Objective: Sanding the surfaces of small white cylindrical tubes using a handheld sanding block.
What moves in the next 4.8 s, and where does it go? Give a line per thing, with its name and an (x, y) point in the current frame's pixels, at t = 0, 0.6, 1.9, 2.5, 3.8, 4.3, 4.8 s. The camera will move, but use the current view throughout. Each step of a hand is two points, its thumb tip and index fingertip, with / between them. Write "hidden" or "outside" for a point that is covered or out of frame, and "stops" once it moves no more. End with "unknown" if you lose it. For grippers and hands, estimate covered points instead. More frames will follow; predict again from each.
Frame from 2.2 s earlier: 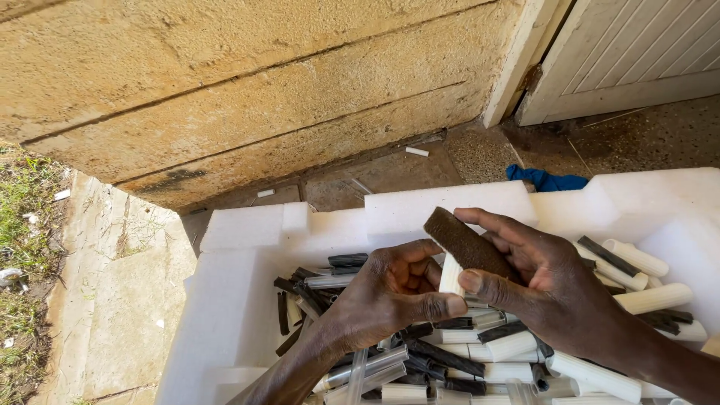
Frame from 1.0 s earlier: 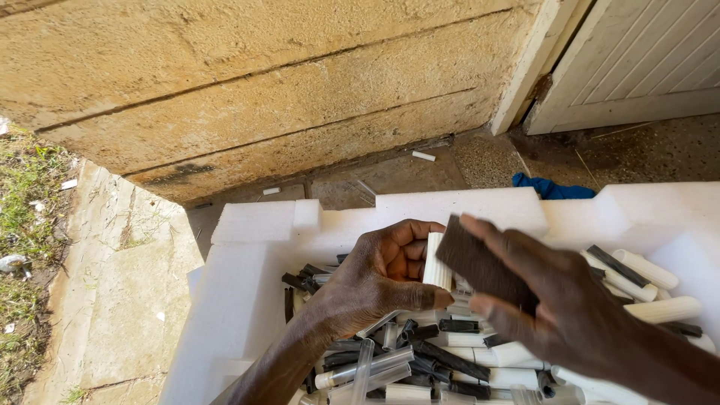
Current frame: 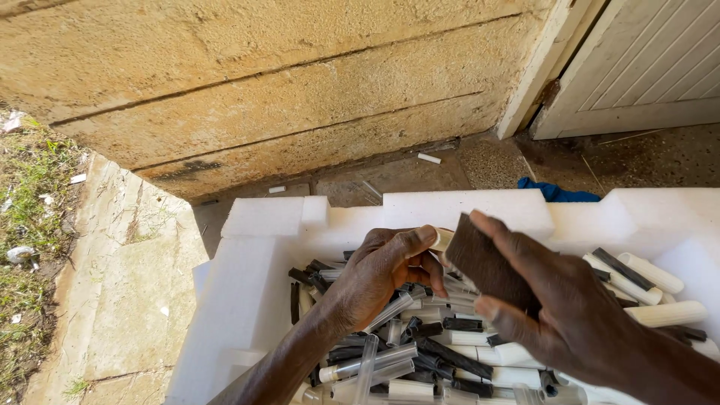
dark brown sanding block: (488, 264) (495, 238) (477, 253) (480, 256) (500, 223) (505, 221) (483, 229)
short white ribbed tube: (442, 240) (434, 235) (432, 231) (378, 182) hidden hidden hidden
short white tube: (514, 353) (514, 353) (514, 353) (514, 353) (514, 353) (535, 358) (553, 366)
left hand: (430, 232)/(439, 276) (414, 219)/(443, 248) (420, 219)/(443, 241) (364, 173)/(387, 173) (288, 209)/(306, 205) (517, 390)/(537, 345) (548, 378)/(534, 356)
right hand: (481, 304)/(475, 213) (491, 268)/(478, 202) (472, 288)/(465, 209) (477, 285)/(462, 216) (489, 252)/(488, 184) (498, 251)/(496, 184) (475, 259)/(473, 193)

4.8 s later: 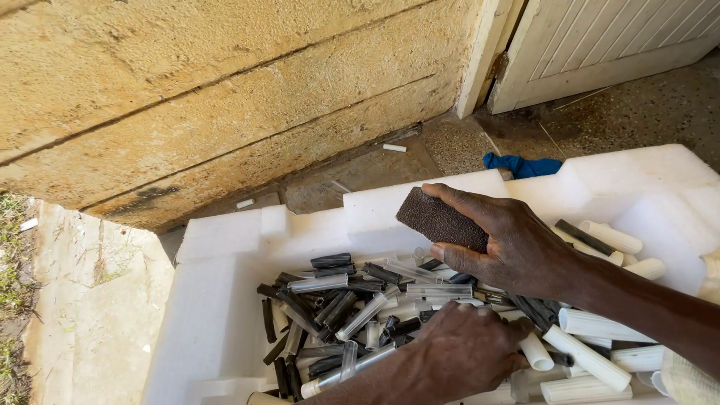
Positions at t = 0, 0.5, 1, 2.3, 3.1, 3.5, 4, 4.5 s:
dark brown sanding block: (441, 222) (461, 204) (455, 221) (441, 273) (459, 220) (461, 214) (433, 269) (452, 224)
short white tube: (531, 347) (468, 286) (409, 239) (393, 221) (397, 215) (393, 205) (398, 218) (401, 223)
left hand: (527, 360)/(513, 338) (474, 303)/(470, 251) (429, 269)/(434, 221) (379, 221)/(407, 199) (385, 205)/(385, 222) (374, 202)/(393, 182) (390, 209)/(391, 219) (387, 209)/(411, 212)
right hand: (437, 253)/(426, 187) (455, 234)/(444, 171) (451, 245)/(433, 193) (440, 310)/(412, 225) (455, 254)/(443, 182) (456, 245)/(445, 176) (433, 307)/(409, 216) (449, 257)/(435, 184)

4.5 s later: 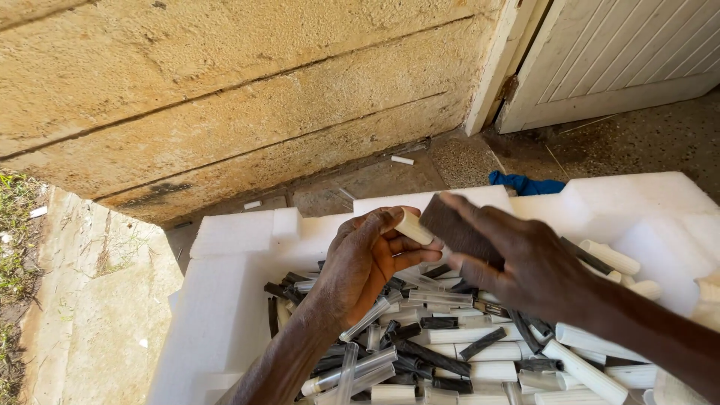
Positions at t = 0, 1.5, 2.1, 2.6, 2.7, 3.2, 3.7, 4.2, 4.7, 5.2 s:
dark brown sanding block: (460, 232) (447, 245) (476, 244) (471, 231) (471, 229) (499, 177) (541, 152) (488, 182) (460, 223) (427, 259)
short white tube: (413, 227) (406, 217) (93, 198) hidden hidden hidden hidden hidden hidden hidden
long white ribbed tube: hidden hidden hidden hidden hidden hidden hidden (443, 321) (380, 266) (376, 280)
left hand: (400, 213)/(422, 218) (392, 197)/(419, 205) (84, 221)/(93, 185) (237, 341)/(224, 357) (227, 333)/(210, 330) (300, 254)/(312, 237) outside/(622, 366) (412, 331)/(441, 314) (381, 253)/(400, 223) (387, 232)/(403, 232)
right hand: (455, 263)/(446, 193) (445, 275)/(436, 198) (470, 272)/(450, 210) unknown

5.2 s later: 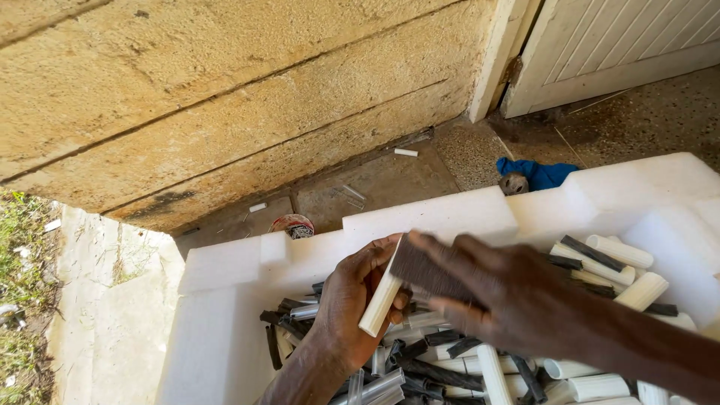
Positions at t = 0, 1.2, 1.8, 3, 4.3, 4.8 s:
dark brown sanding block: (435, 271) (421, 307) (438, 258) (418, 340) (452, 281) (435, 315)
long white ribbed tube: (382, 295) (383, 292) (381, 298) (380, 290) (400, 297) (391, 295)
left hand: (391, 244)/(409, 242) (383, 240)/(410, 246) (386, 239)/(407, 256) (386, 231)/(416, 246) (394, 224)/(419, 254) (380, 223)/(419, 258)
right hand: (431, 318)/(412, 241) (427, 341)/(401, 261) (436, 304)/(413, 230) (425, 363)/(392, 285) (455, 318)/(420, 242) (445, 343)/(408, 272)

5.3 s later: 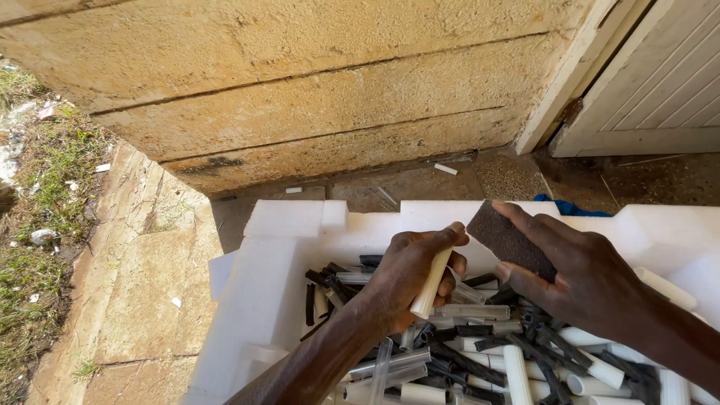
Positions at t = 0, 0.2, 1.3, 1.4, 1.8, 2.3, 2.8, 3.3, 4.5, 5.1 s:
dark brown sanding block: (511, 241) (493, 273) (525, 236) (535, 223) (611, 171) (580, 186) (524, 239) (497, 249) (475, 306) (486, 277)
long white ribbed tube: (432, 281) (373, 215) hidden hidden hidden hidden hidden hidden hidden hidden
off-white ribbed tube: (516, 376) (516, 376) (516, 376) (516, 376) (526, 381) (478, 355) (453, 245) (449, 247) (450, 243) (451, 250)
left hand: (458, 217)/(463, 243) (386, 163)/(392, 174) (178, 240)/(184, 244) (177, 202)/(190, 197) (508, 348)/(550, 355) (460, 370)/(460, 358) (454, 220)/(476, 222) (457, 212)/(464, 229) (459, 193)/(476, 221) (450, 196)/(472, 224)
right hand: (503, 273)/(492, 203) (492, 300)/(474, 229) (515, 260)/(510, 200) (525, 252)/(526, 186) (590, 203)/(607, 133) (566, 217)/(578, 145) (513, 270)/(510, 201) (487, 289)/(481, 212) (476, 328)/(462, 250) (482, 309)/(474, 230)

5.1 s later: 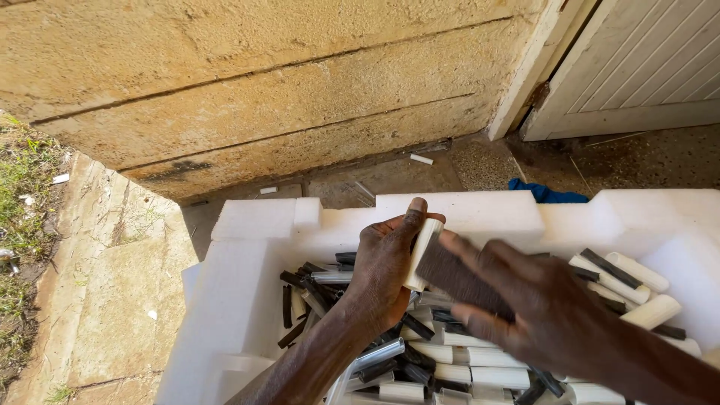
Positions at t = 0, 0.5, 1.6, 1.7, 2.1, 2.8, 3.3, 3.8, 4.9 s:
dark brown sanding block: (461, 278) (455, 288) (465, 263) (498, 221) (513, 227) (503, 227) (536, 190) (515, 201) (507, 211)
off-white ribbed tube: (423, 254) (424, 254) (421, 258) (414, 246) (111, 227) hidden hidden hidden hidden
left hand: (420, 197)/(444, 224) (425, 198)/(444, 221) (425, 197)/(443, 227) (413, 185)/(438, 216) (116, 197)/(141, 194) (196, 289)/(178, 271) (486, 354)/(486, 356) (461, 369)/(475, 333) (500, 379)/(481, 366)
right hand: (460, 310)/(446, 231) (456, 321)/(439, 245) (464, 300)/(451, 223) (486, 259)/(480, 186) (506, 258)/(498, 198) (499, 252)/(489, 193) (521, 224)/(528, 148) (506, 230)/(506, 158) (499, 242)/(496, 172)

